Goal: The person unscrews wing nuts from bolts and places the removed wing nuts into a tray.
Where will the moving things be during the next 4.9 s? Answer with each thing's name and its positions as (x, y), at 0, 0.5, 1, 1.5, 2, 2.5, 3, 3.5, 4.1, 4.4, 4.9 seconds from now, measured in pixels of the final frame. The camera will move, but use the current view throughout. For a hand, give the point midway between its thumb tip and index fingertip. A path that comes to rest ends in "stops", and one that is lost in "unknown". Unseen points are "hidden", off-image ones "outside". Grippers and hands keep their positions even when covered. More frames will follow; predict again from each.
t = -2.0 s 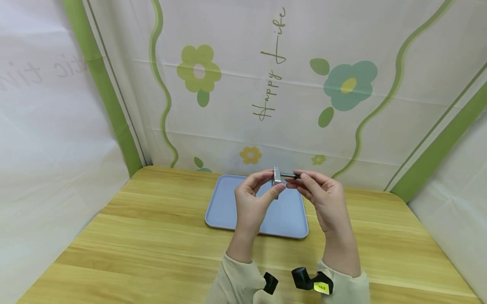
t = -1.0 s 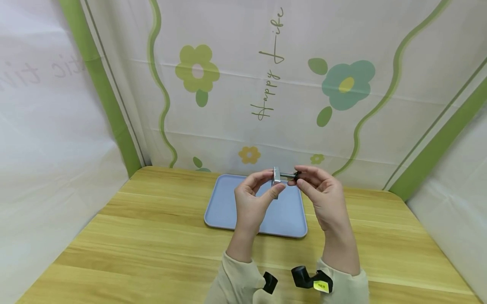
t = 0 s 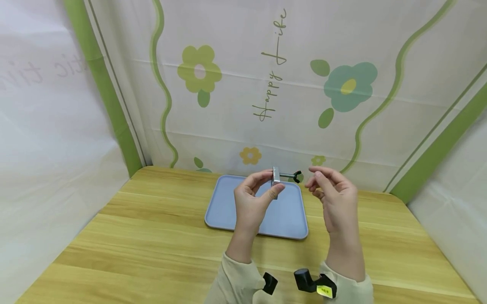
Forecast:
right hand: (313, 170) (301, 174) (299, 174) (298, 174) (298, 176) (298, 176) (315, 169) (301, 177) (300, 175) stops

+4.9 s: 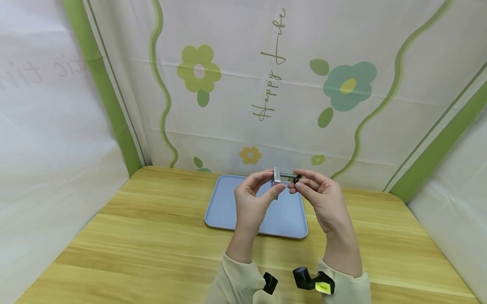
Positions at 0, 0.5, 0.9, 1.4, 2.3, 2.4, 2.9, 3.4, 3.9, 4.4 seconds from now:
silver metal block with bolt: (276, 179) (275, 179) (265, 179) (263, 179) (262, 188) (261, 188) (262, 195) (265, 203) (264, 207) (265, 211)
black wing nut: (297, 178) (297, 179) (292, 186) (285, 194) (275, 206) stops
left hand: (281, 180) (278, 178) (268, 176) (260, 172) (256, 180) (256, 181) (255, 187) (259, 194) (259, 199) (261, 205)
right hand: (296, 177) (296, 180) (292, 188) (285, 195) (277, 210) (278, 211) (277, 211) (276, 201) (272, 201) (271, 207)

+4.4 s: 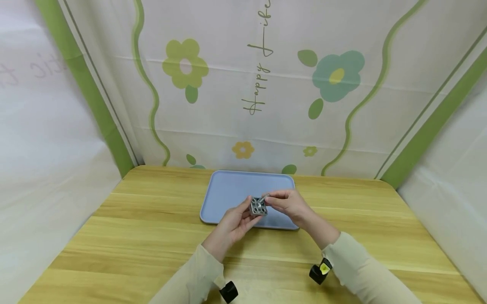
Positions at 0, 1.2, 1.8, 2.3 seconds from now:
silver metal block with bolt: (259, 206) (263, 230) (261, 237) (260, 239)
left hand: (254, 200) (257, 225) (256, 235) (254, 236)
right hand: (264, 201) (267, 224) (266, 232) (266, 234)

